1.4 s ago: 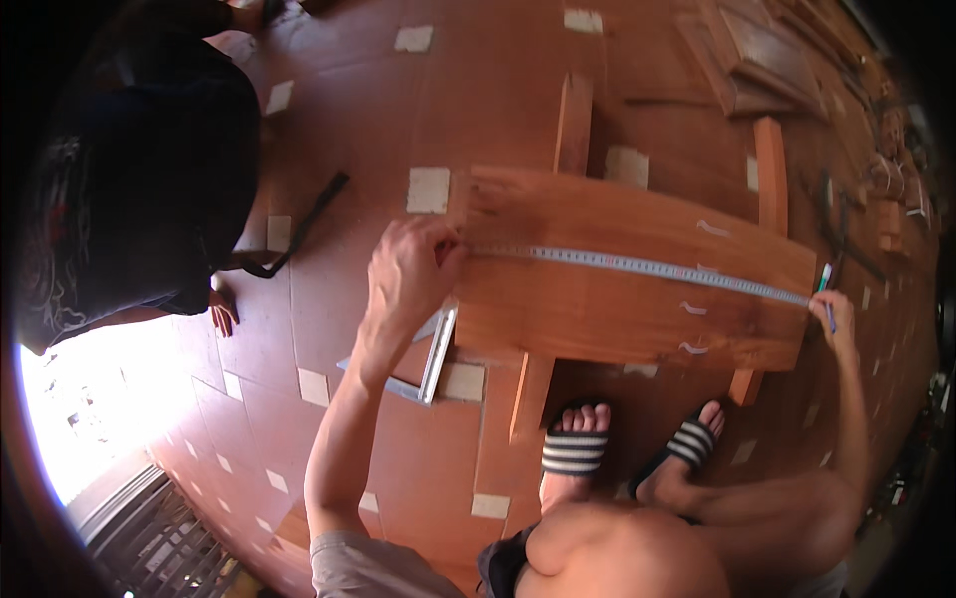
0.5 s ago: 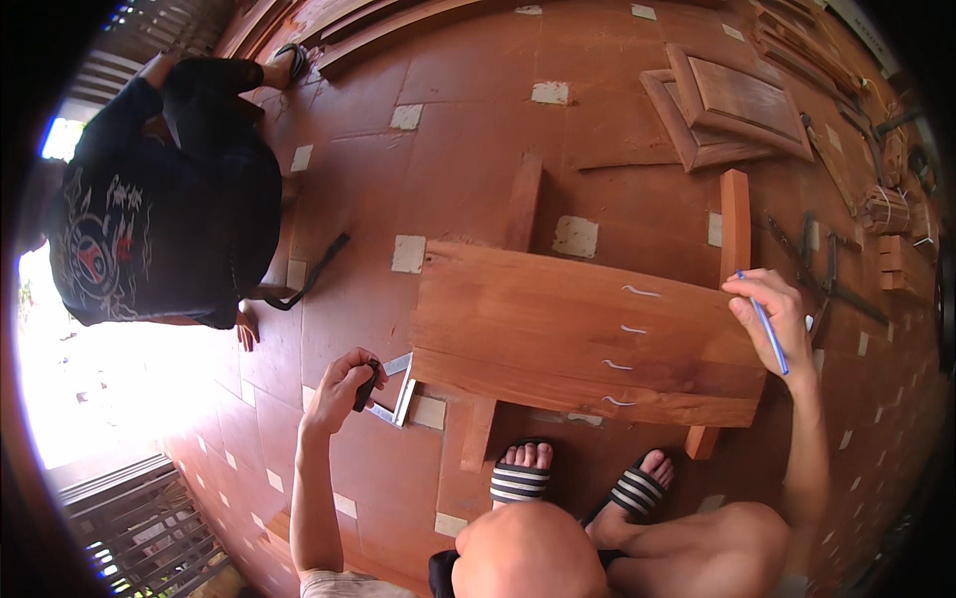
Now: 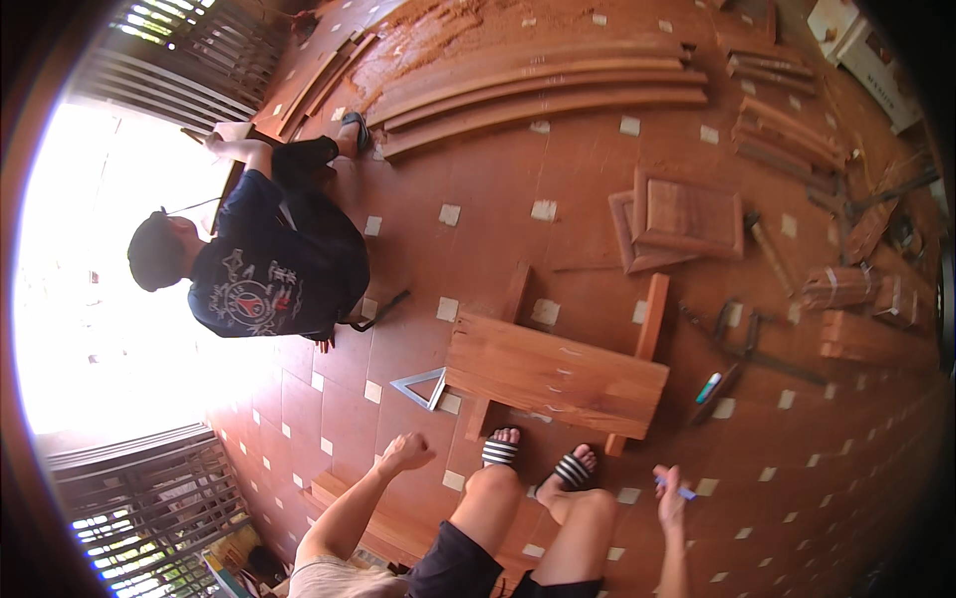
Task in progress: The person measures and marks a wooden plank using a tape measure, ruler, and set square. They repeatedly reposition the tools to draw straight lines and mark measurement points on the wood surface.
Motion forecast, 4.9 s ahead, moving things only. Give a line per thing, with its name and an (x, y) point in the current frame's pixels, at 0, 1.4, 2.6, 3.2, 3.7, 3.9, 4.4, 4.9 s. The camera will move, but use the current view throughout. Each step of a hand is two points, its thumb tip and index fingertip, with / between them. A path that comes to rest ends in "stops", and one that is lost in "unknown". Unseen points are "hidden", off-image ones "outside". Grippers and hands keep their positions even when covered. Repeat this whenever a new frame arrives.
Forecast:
blue ballpoint pen: (677, 489) (304, 2) (320, 56) (288, 172) (291, 448) (378, 535) (481, 594) outside
dark flat metal blade: hidden hidden (332, 77) (408, 177) (507, 303) (492, 427) outside outside
left hand: (432, 452)/(423, 450) (305, 139)/(313, 139) (351, 72)/(356, 74) (410, 150)/(420, 144) (507, 301)/(508, 292) (476, 409)/(474, 402) outside outside
right hand: (676, 465)/(656, 470) (292, 11)/(302, 22) (320, 68)/(324, 67) (295, 188)/(316, 176) (305, 460)/(316, 464) (388, 532)/(399, 531) outside outside

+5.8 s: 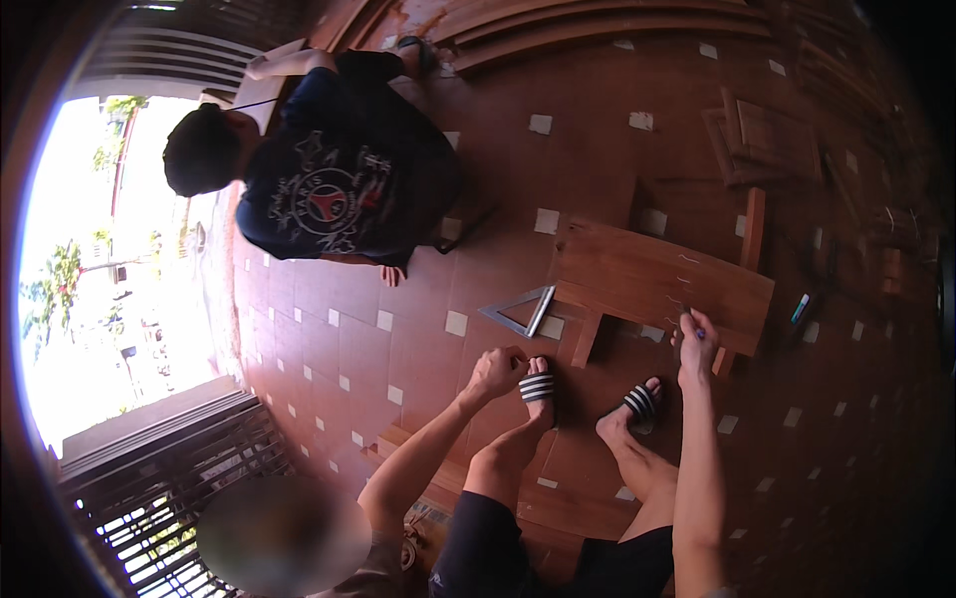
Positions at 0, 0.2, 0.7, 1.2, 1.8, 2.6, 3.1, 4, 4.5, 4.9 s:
red and black tape measure: hidden (517, 320) (546, 290) stops
blue ballpoint pen: (698, 330) (666, 265) (625, 218) (626, 221) (627, 221) (625, 223) (623, 229) (624, 232) stops
dark flat metal blade: (686, 315) (644, 255) hidden hidden hidden hidden hidden hidden hidden hidden
left hand: (526, 363)/(521, 359) (533, 324)/(526, 305) (557, 311)/(561, 261) (561, 310)/(562, 260) stops
right hand: (685, 312)/(684, 309) (645, 259)/(646, 256) (617, 225)/(614, 223) (617, 227)/(614, 221) (617, 230)/(614, 221) (616, 236)/(612, 229) (616, 238)/(611, 230) (615, 244)/(611, 236) (616, 253)/(610, 245) (614, 254)/(609, 247)

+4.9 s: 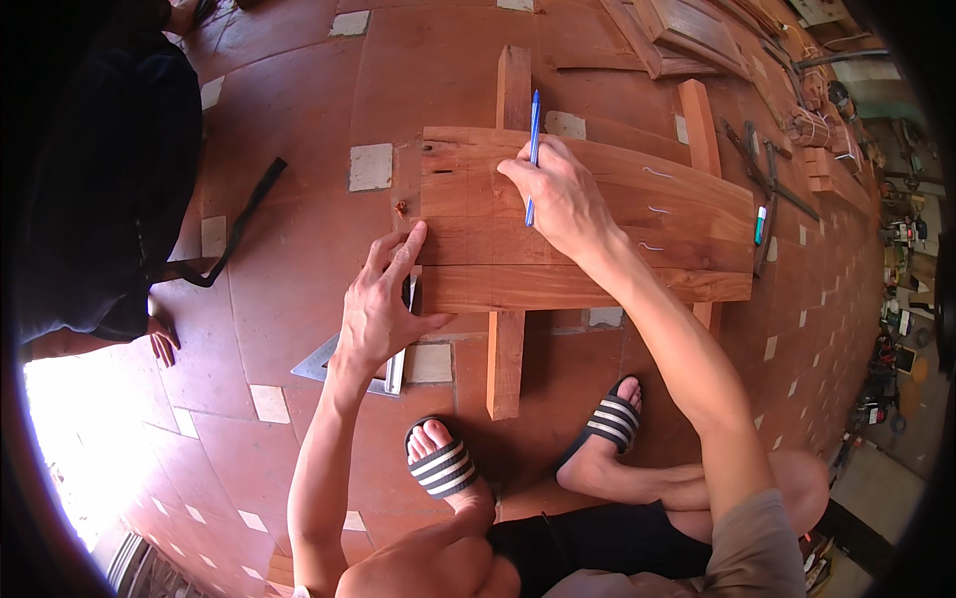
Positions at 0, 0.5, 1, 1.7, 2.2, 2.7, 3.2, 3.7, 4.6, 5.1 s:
blue ballpoint pen: (533, 157) (532, 157) (532, 180) (532, 193) (533, 204) (536, 217) (527, 246) (532, 226) (530, 256) (533, 253)
right hand: (523, 188)/(509, 177) (523, 188)/(505, 174) (527, 205)/(507, 188) (525, 219)/(509, 204) (520, 236)/(506, 221) (521, 245)/(507, 230) (517, 264)/(507, 251) (524, 253)/(517, 242) (520, 288)/(508, 271) (527, 283)/(506, 265)

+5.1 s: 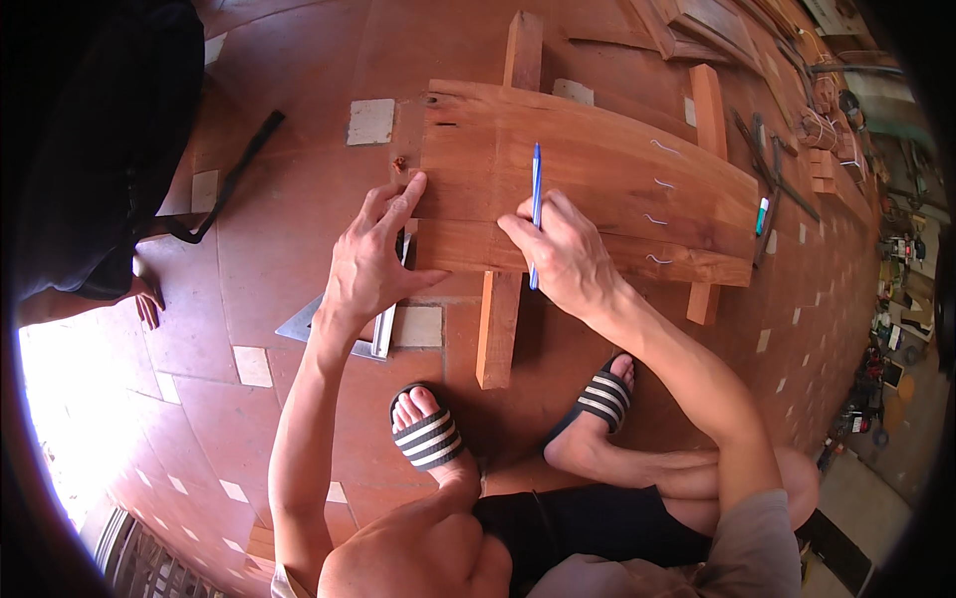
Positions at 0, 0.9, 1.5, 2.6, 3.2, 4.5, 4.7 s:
blue ballpoint pen: (535, 215) (537, 222) (536, 230) (529, 260) (528, 240) stops
right hand: (526, 246)/(506, 225) (526, 248)/(509, 226) (528, 263)/(508, 245) (523, 279)/(510, 260) (520, 267)/(503, 249) (526, 248)/(506, 229) (517, 260)/(507, 244)

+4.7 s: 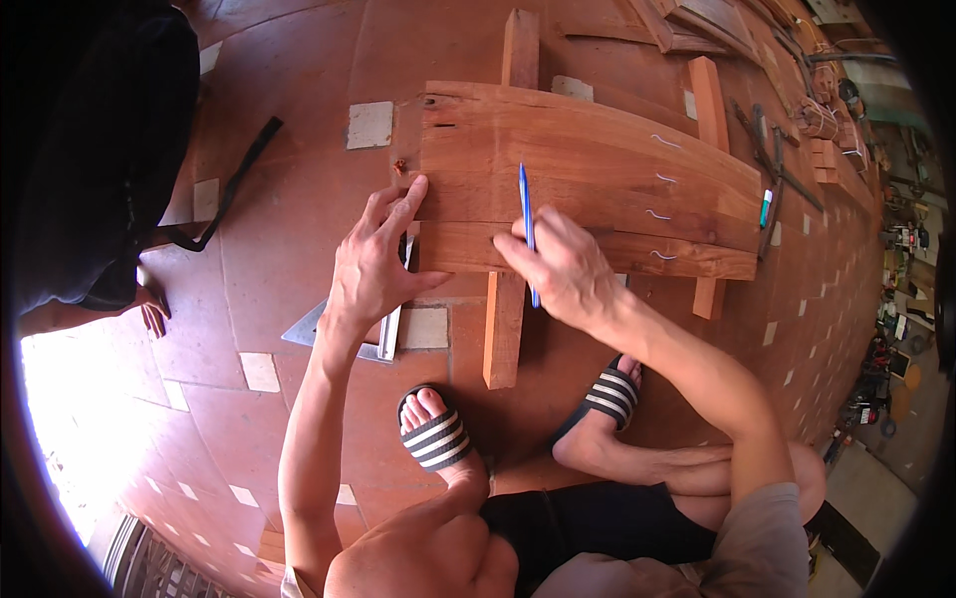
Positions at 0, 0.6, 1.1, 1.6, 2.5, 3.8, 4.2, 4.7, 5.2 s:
red and black tape measure: (405, 250) (329, 247) (272, 304) (287, 283) (666, 209) stops
blue ballpoint pen: (529, 235) (385, 358) (549, 119) (501, 129) (622, 231) (747, 239) (796, 225) (758, 323) (727, 306)
large dark L-shaped try square: (778, 178) (778, 178) (778, 178) (778, 178) (778, 178) (753, 174) (813, 132) (748, 140) (725, 155)
left hand: (438, 280)/(421, 176) (368, 260)/(332, 187) (258, 273)/(274, 263) (272, 251)/(292, 247) (614, 203)/(626, 177) (671, 118)/(670, 91) (801, 162)/(778, 148) (708, 133)/(690, 112) (681, 143)/(658, 122)
right hand: (521, 260)/(510, 244) (409, 384)/(413, 372) (483, 164)/(514, 93) (439, 177)/(463, 111) (608, 276)/(621, 231) (730, 224)/(741, 231) (799, 204)/(781, 196) (763, 291)/(737, 286) (724, 287)/(714, 286)

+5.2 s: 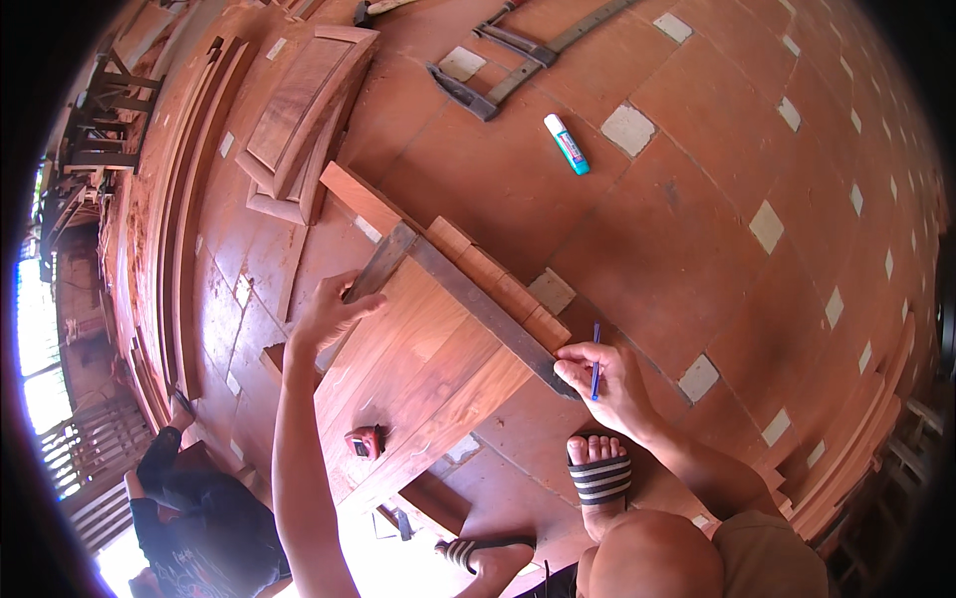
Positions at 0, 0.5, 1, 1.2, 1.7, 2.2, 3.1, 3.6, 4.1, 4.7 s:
blue ballpoint pen: (596, 362) (597, 366) (598, 364) (597, 365) (640, 299) (560, 239) (463, 226) (500, 268) (572, 339) (574, 342)
right hand: (555, 365)/(559, 357) (556, 369)/(561, 358) (558, 366)/(561, 358) (559, 369)/(562, 361) (614, 278)/(593, 276) (544, 213)/(524, 226) (435, 234)/(439, 231) (478, 275)/(479, 270) (545, 338)/(538, 325) (556, 348)/(549, 332)

